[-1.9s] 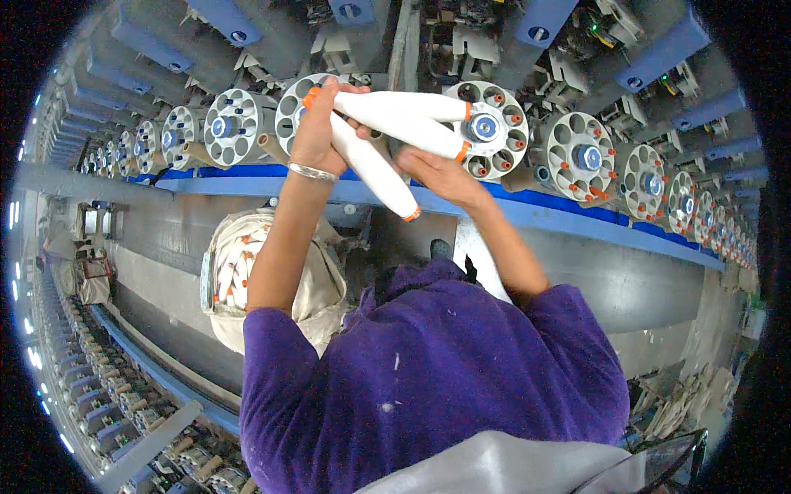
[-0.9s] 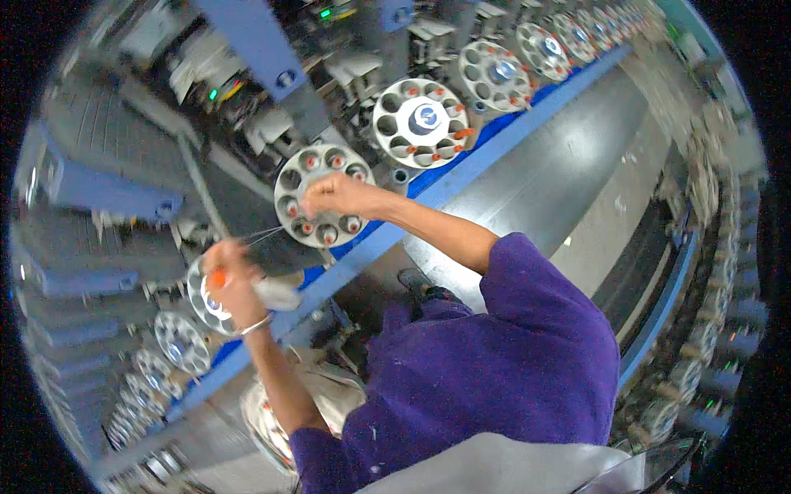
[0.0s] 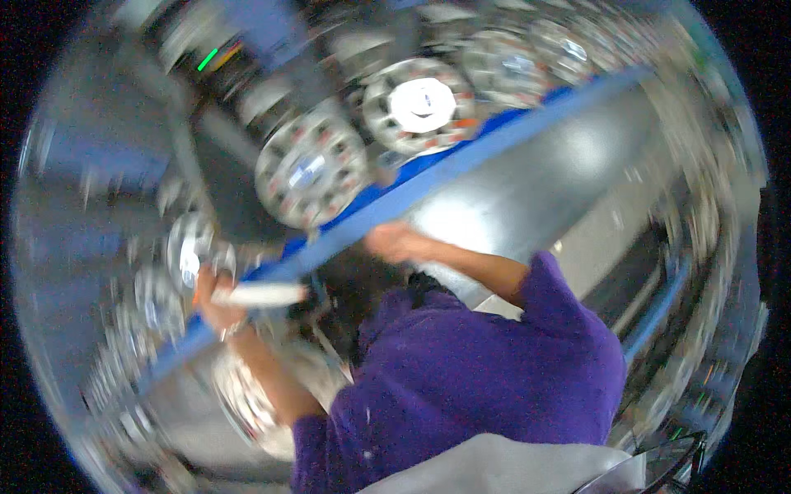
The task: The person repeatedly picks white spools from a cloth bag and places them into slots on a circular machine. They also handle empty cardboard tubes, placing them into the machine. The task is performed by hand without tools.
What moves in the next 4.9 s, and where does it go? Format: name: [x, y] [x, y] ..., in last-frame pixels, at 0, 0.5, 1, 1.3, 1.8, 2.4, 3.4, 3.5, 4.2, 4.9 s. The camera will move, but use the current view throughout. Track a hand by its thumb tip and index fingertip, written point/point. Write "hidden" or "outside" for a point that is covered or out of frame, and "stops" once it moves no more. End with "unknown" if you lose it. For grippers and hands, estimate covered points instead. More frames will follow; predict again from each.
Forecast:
white yarn spool with orange tip: [257, 295] [334, 412] [274, 388] [286, 414] [330, 353] [488, 202] [504, 98] [520, 98] [483, 91] [505, 56]
white yarn spool with orange tip: hidden hidden [293, 376] [294, 395] [451, 252] [558, 183] [548, 63] [558, 63] [504, 49] [504, 49]
white yarn spool with orange tip: hidden hidden hidden hidden [345, 330] [521, 191] [526, 82] [540, 82] [505, 39] [505, 39]
left hand: [207, 277]/[208, 276] [285, 396]/[301, 393] [257, 387]/[258, 389] [261, 388]/[252, 390] [277, 320]/[299, 316] [519, 129]/[528, 146] [490, 35]/[501, 50] [500, 34]/[511, 48] [488, 56]/[481, 50] [510, 25]/[497, 11]
right hand: [386, 256]/[385, 258] [304, 316]/[299, 317] [296, 376]/[288, 368] [307, 378]/[295, 377] [457, 282]/[437, 243] [615, 217]/[601, 226] [619, 116]/[614, 111] [585, 95]/[574, 92] [548, 24]/[544, 25] [508, 73]/[511, 68]

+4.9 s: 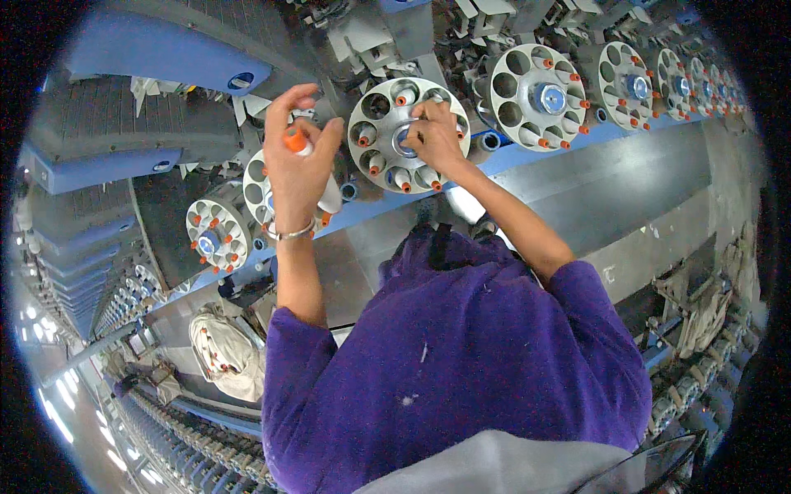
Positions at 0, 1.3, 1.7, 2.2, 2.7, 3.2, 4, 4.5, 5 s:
white yarn spool with orange tip: [321, 182] [485, 95] [534, 60] hidden hidden hidden hidden hidden hidden
brown cardboard cone tube: hidden hidden hidden hidden [613, 442] [613, 442] [619, 453] [649, 437] [648, 443]
left hand: [333, 126]/[317, 103] [482, 52]/[483, 48] [506, 66]/[500, 70] [576, 129]/[598, 119] [604, 233]/[602, 229] [660, 356]/[660, 353] [633, 429]/[630, 427] [650, 441]/[645, 440] [650, 447]/[646, 445]
right hand: [413, 140]/[417, 134] [569, 152]/[565, 158] [532, 77]/[538, 71] [617, 270]/[622, 269] [624, 363]/[627, 365] [615, 437]/[617, 441] [618, 451]/[616, 454] [622, 457]/[620, 457] [633, 463]/[632, 462]

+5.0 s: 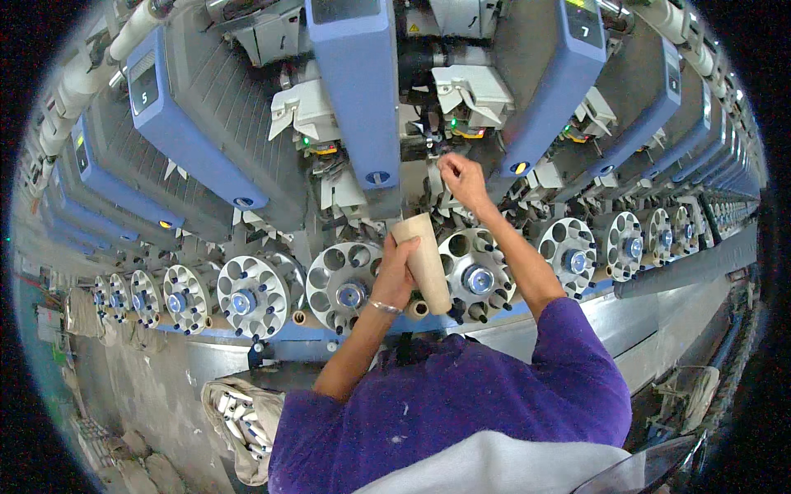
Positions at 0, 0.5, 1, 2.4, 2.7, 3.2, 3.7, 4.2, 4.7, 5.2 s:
brown cardboard cone tube: [424, 262] [470, 160] [509, 208] [516, 199] [496, 191] [496, 115] hidden hidden hidden hidden
left hand: [412, 242]/[407, 226] [486, 178]/[449, 145] [518, 233]/[499, 181] [525, 227]/[480, 135] [507, 217]/[462, 134] [506, 142]/[476, 76] outside outside outside [381, 349]/[380, 342]
right hand: [441, 167]/[442, 167] [504, 78]/[495, 90] [578, 24]/[564, 31] [532, 194]/[533, 185] [520, 170]/[523, 168] outside unknown

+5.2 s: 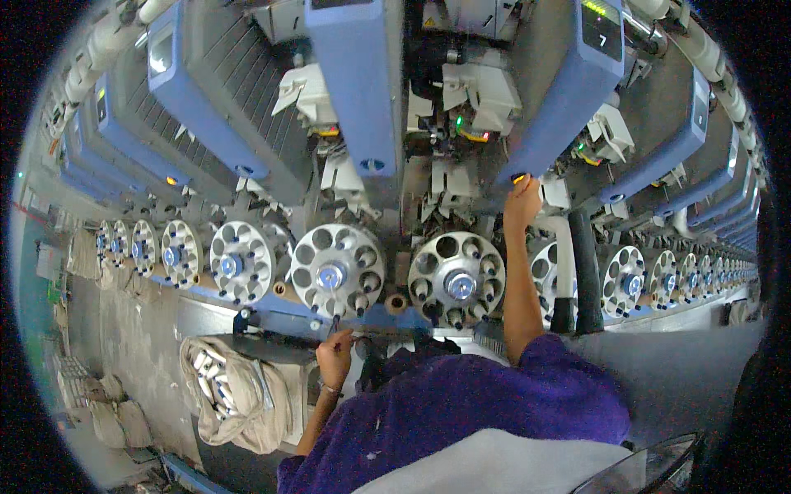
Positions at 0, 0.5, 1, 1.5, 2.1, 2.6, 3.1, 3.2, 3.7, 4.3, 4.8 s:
cart with cloth bag of blue-tipped spools: [237, 390] [243, 407] [247, 405] [263, 418] [339, 447] [420, 427] [483, 440] stops
left hand: [351, 334]/[352, 328] [296, 383]/[283, 374] [292, 409]/[271, 401] [323, 419]/[305, 411] [355, 452]/[345, 438] [399, 480]/[398, 469] [310, 453]/[308, 442] [291, 445]/[288, 434] [249, 420]/[250, 409] [86, 246]/[84, 227] [96, 222]/[101, 214]
right hand: [524, 177]/[523, 183] [362, 308]/[355, 295] [322, 395]/[328, 393] [346, 391]/[347, 392] [437, 421]/[437, 414] [441, 432]/[436, 427] [368, 415]/[368, 407] [357, 406]/[357, 399] [307, 295]/[307, 283] [189, 285]/[185, 273] [215, 273]/[217, 269]

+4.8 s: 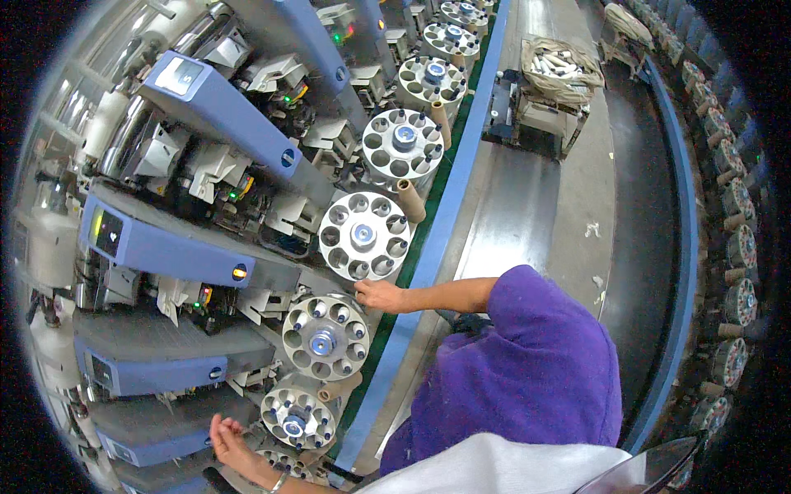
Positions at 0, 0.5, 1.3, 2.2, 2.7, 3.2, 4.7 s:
brown cardboard cone tube: [368, 296] [361, 305] [281, 395] [264, 327] [248, 344] [247, 307] hidden
left hand: [222, 419]/[219, 411] [331, 319]/[334, 312] [250, 403]/[256, 382] [260, 330]/[232, 348] [242, 343]/[213, 364] [238, 320]/[207, 329] [72, 218]/[68, 202]
right hand: [368, 304]/[364, 299] [366, 309]/[363, 305] [251, 310]/[250, 308] [240, 345]/[237, 346] [133, 328]/[140, 329] [195, 332]/[196, 330] [55, 153]/[59, 139]

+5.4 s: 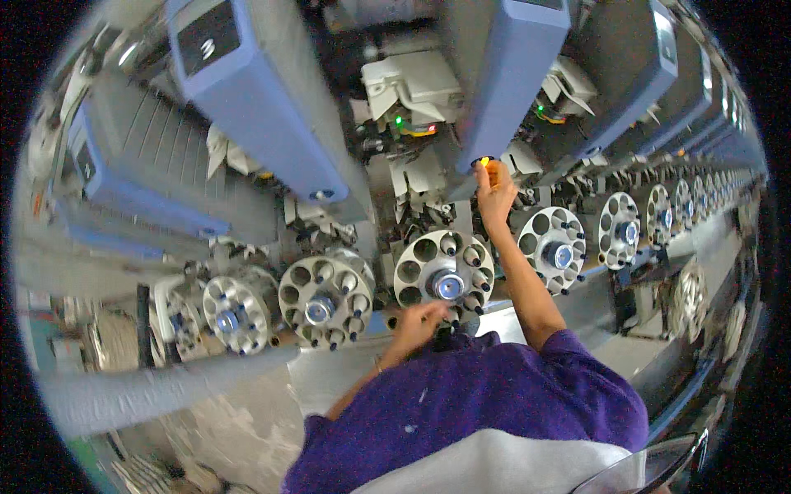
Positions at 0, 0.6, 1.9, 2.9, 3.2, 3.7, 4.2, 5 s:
brown cardboard cone tube: hidden hidden hidden hidden hidden [691, 149] [692, 169] [664, 184]
left hand: [443, 309]/[447, 303] [539, 328]/[539, 323] [661, 249]/[664, 244] [679, 25]/[672, 11] [697, 46]/[690, 30] [687, 163]/[692, 140] [686, 180]/[695, 159] [675, 182]/[657, 166]
right hand: [478, 167]/[483, 170] [521, 281]/[519, 269] [656, 144]/[655, 151] unknown

